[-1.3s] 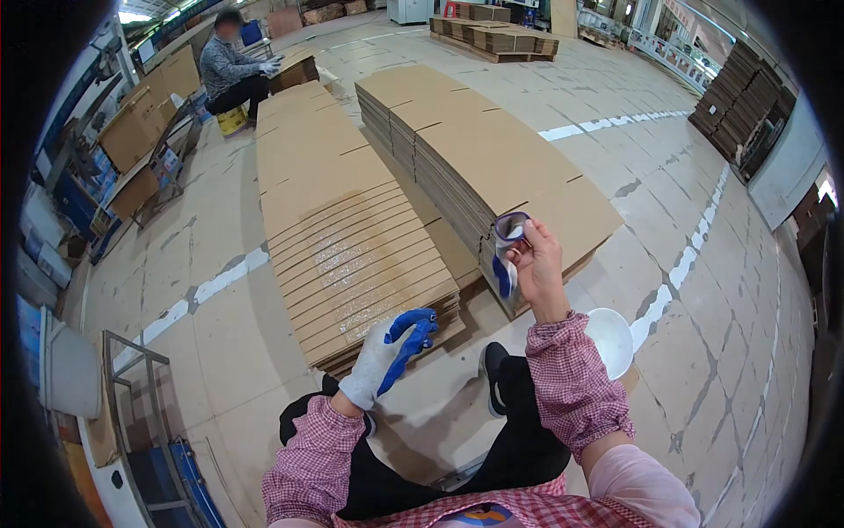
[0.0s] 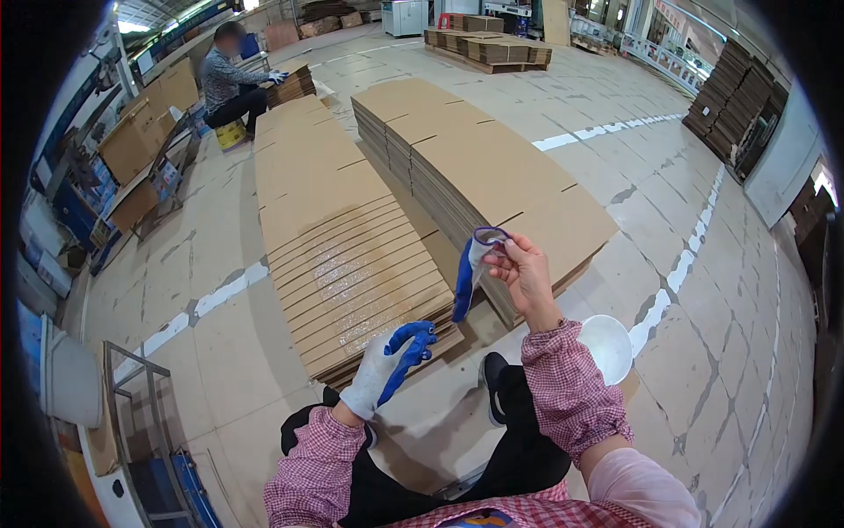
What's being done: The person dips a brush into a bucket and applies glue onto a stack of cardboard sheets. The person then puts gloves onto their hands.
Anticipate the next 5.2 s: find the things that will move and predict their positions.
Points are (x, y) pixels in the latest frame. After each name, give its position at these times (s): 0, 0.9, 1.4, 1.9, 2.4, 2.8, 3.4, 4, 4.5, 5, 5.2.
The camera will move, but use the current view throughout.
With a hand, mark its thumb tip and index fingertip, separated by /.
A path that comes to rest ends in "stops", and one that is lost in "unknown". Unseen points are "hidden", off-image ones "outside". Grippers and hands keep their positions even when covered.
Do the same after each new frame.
blue and white work glove: (471, 268) (479, 265) (484, 265) (491, 260) (478, 275) (441, 331) (442, 346) (422, 299) (431, 294) (411, 320) (437, 318)
right hand: (507, 240)/(500, 234) (504, 241)/(497, 235) (508, 238)/(503, 234) (517, 236)/(511, 230) (493, 246)/(487, 245) (447, 304)/(443, 307) (452, 332)/(447, 332) (451, 323)/(446, 333) (454, 292)/(436, 287) (418, 292)/(378, 289) (427, 274)/(398, 285)

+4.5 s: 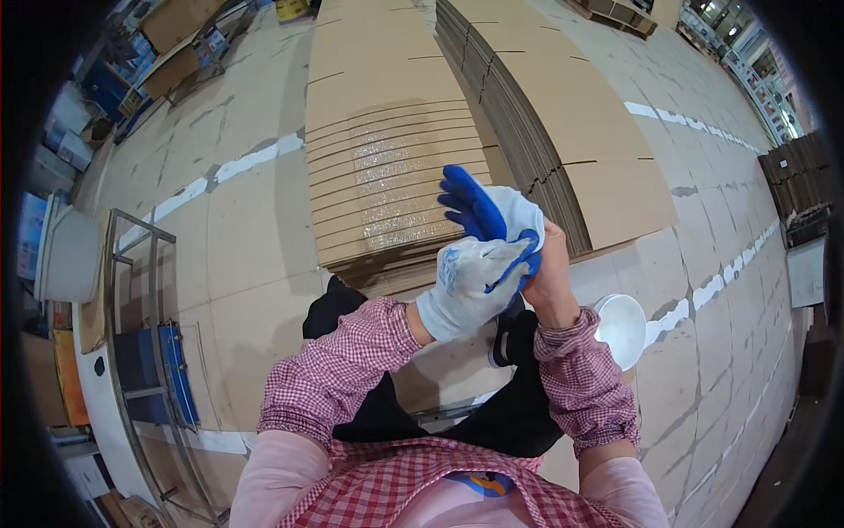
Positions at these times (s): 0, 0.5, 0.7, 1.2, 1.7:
blue and white work glove: (491, 211) (460, 233) (485, 239) (479, 216) (421, 189)
left hand: (514, 266)/(525, 244) (527, 285)/(539, 265) (534, 303)/(546, 285) (488, 293)/(497, 266) (406, 233)/(398, 222)
right hand: (516, 218)/(496, 205) (478, 204)/(430, 187) (488, 187)/(449, 189) (486, 163)/(455, 153) (447, 138)/(403, 124)

